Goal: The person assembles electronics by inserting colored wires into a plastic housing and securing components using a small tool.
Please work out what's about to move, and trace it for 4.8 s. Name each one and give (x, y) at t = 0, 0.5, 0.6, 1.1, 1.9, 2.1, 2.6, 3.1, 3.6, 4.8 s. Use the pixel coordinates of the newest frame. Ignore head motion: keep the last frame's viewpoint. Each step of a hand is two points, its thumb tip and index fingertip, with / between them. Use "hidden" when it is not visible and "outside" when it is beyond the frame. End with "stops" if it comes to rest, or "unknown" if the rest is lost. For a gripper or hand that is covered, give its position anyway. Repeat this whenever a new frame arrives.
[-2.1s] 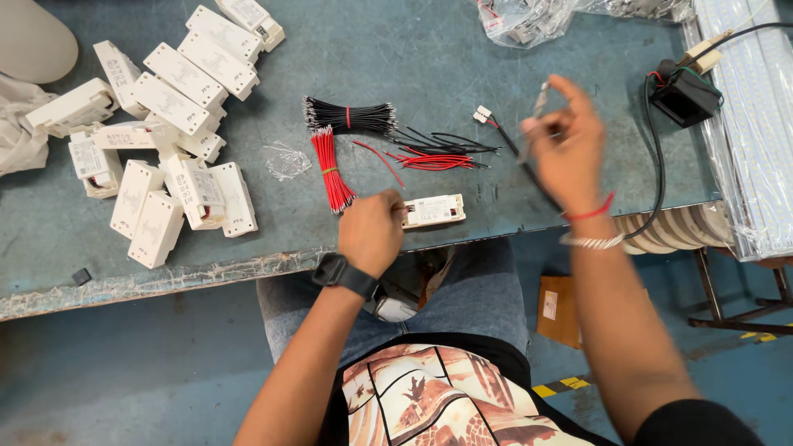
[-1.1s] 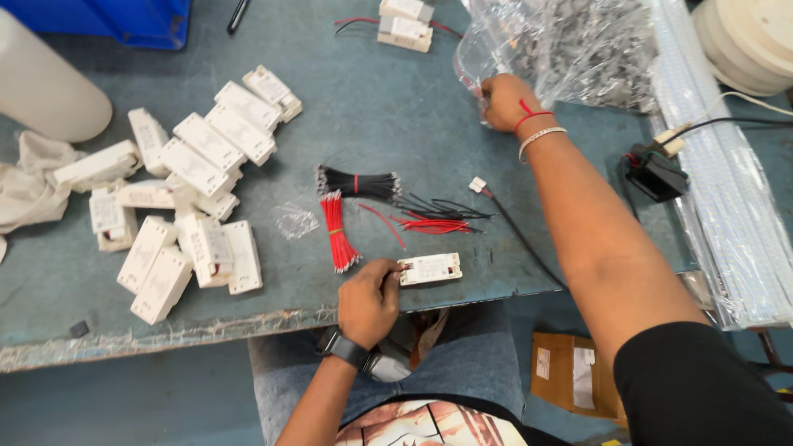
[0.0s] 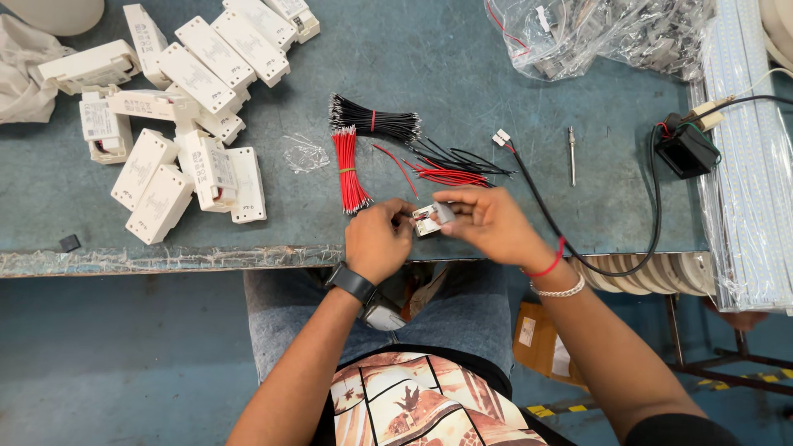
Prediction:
white plastic driver housing: (434, 218) (430, 224) (428, 224) (427, 224) (470, 268) (475, 280) (465, 293) (439, 225) outside outside
white plastic driver housing: (295, 15) (295, 15) (295, 15) (295, 15) (295, 15) (295, 15) (295, 15) (295, 15) (295, 15) (366, 33)
white plastic driver housing: (261, 21) (261, 21) (261, 21) (261, 21) (261, 21) (261, 21) (261, 21) (261, 21) (261, 21) (352, 38)
small gray plastic cap: (442, 213) (421, 226) (421, 226) (419, 224) (472, 281) (479, 292) (475, 310) (426, 201) outside outside
left hand: (405, 221)/(412, 212) (405, 222)/(407, 212) (404, 223)/(406, 212) (401, 221)/(402, 200) (537, 334)/(468, 224) (532, 332)/(473, 236) (509, 300)/(470, 240) (391, 215)/(381, 185) (378, 211)/(360, 185) (385, 213)/(370, 189)
right hand: (444, 230)/(431, 199) (430, 238)/(411, 215) (428, 238)/(410, 214) (427, 241)/(408, 215) (467, 298)/(456, 252) (466, 304)/(459, 263) (500, 294)/(448, 271) (445, 253)/(432, 230) (469, 36)/(471, 22) (370, 66)/(360, 16)

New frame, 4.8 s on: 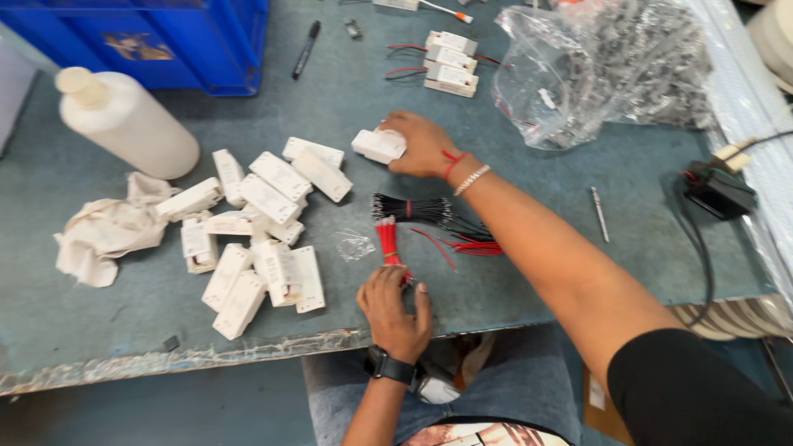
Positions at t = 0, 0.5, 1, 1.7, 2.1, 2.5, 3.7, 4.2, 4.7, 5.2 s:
small metal screwdriver tool: (600, 213) (600, 213) (600, 213) (600, 213) (600, 213) (600, 213) (600, 213) (595, 204) (589, 220) (492, 282)
white plastic driver housing: (387, 139) (482, 137) (490, 291) (487, 293) stops
white plastic driver housing: (375, 147) (470, 163) (470, 163) (475, 158) (486, 173) stops
short red wire: (436, 244) (436, 244) (436, 244) (450, 258) (458, 266) (442, 270) (444, 249) (425, 283) (458, 293) (463, 295)
short black wire: hidden hidden hidden hidden hidden (473, 227) (455, 247) (433, 276) (459, 298) hidden
left hand: (420, 287)/(403, 266) (418, 289)/(402, 270) (447, 281)/(449, 258) (446, 254)/(448, 249) (453, 271)/(458, 263) (445, 276)/(448, 270) (443, 251)/(445, 246) (432, 283)/(432, 278) (456, 297)/(455, 292) (461, 296)/(457, 298)
right hand: (393, 163)/(381, 129) (508, 135)/(495, 142) (510, 280)/(510, 276) (478, 173)/(489, 160) (486, 248)/(485, 232) (485, 245)/(489, 242) (467, 249)/(472, 247) (583, 206)/(602, 198) (593, 221)/(614, 184) (496, 280)/(494, 252)

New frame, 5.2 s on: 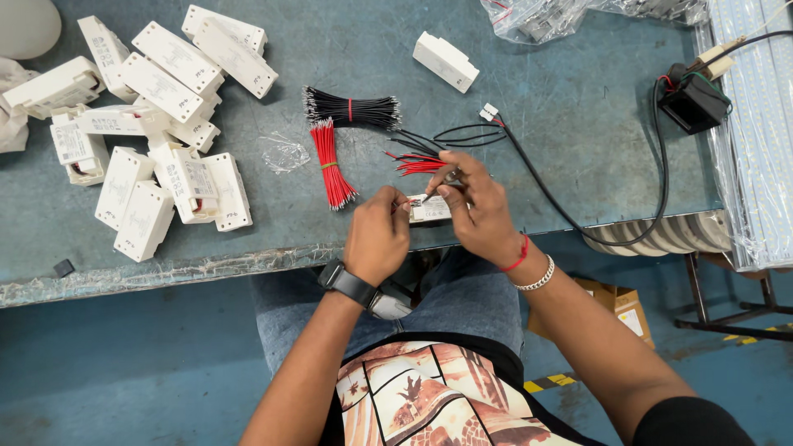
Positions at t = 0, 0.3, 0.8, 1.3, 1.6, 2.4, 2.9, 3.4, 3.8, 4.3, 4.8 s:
small metal screwdriver tool: (439, 187) (434, 189) (426, 195) (431, 190) (431, 191) (428, 192) (438, 184) (487, 158) (529, 136) (585, 106) (585, 106)
white plastic driver housing: (432, 208) (431, 210) (430, 209) (430, 206) (430, 208) (430, 208) (432, 208) (440, 198) (433, 194) stops
clear plastic bag of gray caps: (570, 12) (570, 12) (570, 12) (570, 12) (570, 12) (570, 12) (570, 12) (570, 12) outside outside outside
left hand: (405, 204)/(401, 206) (403, 204)/(400, 207) (406, 202)/(403, 204) (395, 198)/(395, 196) (399, 204)/(402, 201) (406, 207)/(406, 206) (411, 194)/(409, 197) (404, 202)/(412, 197) (396, 197)/(404, 190) stops
right hand: (444, 187)/(443, 153) (437, 193)/(432, 164) (432, 194)/(430, 179) (433, 189)/(428, 166) (435, 187)/(424, 165) (441, 191)/(422, 176) (438, 187)/(428, 164) (541, 56)/(553, 26) outside (532, 31)/outside (520, 23)/outside

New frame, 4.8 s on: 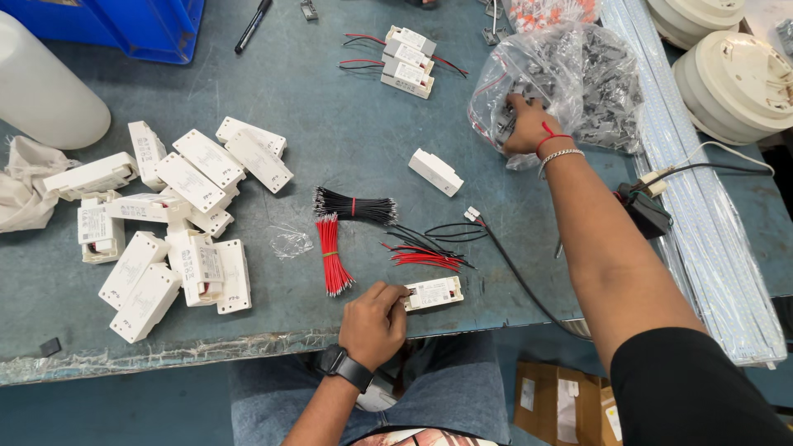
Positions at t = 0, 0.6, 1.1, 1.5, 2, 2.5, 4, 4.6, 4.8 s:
white plastic driver housing: (432, 294) (438, 297) (440, 296) (442, 299) (443, 301) (437, 303) (424, 306) stops
small gray plastic cap: hidden hidden hidden hidden (571, 226) (449, 304) (420, 307) (417, 310) (414, 312)
handful of gray plastic caps: hidden (494, 117) (528, 111) (513, 215) stops
clear plastic bag of gray caps: (558, 92) (559, 87) (561, 95) (551, 125) stops
right hand: (506, 148)/(510, 103) (489, 138)/(490, 106) (516, 120)/(525, 99) (510, 229)/(523, 190) (560, 231)/(572, 212) (445, 316)/(452, 301) (417, 334)/(406, 296) (416, 334)/(405, 297) (417, 328)/(400, 298)

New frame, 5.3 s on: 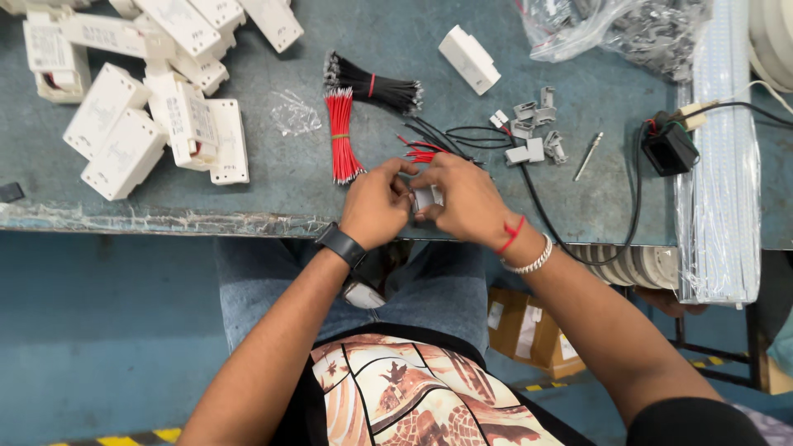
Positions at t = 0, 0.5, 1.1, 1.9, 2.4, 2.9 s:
white plastic driver housing: (432, 198) (480, 225) (487, 282) (436, 138) hidden hidden
white plastic driver housing: (468, 59) (468, 59) (468, 59) (468, 59) (474, 52) (433, 202)
small gray plastic cap: (425, 198) (465, 235) (487, 297) (417, 118) hidden hidden
short red wire: hidden (466, 206) (473, 281) hidden hidden hidden
left hand: (404, 198)/(412, 172) (487, 265)/(428, 146) (561, 313)/(517, 236) (383, 192)/(357, 156) (391, 192)/(375, 163) (385, 190)/(371, 164)
right hand: (423, 220)/(418, 187) (477, 253)/(466, 209) (521, 301)/(465, 261) (452, 144)/(438, 139) (466, 69)/(485, 55) (426, 224)/(436, 191)

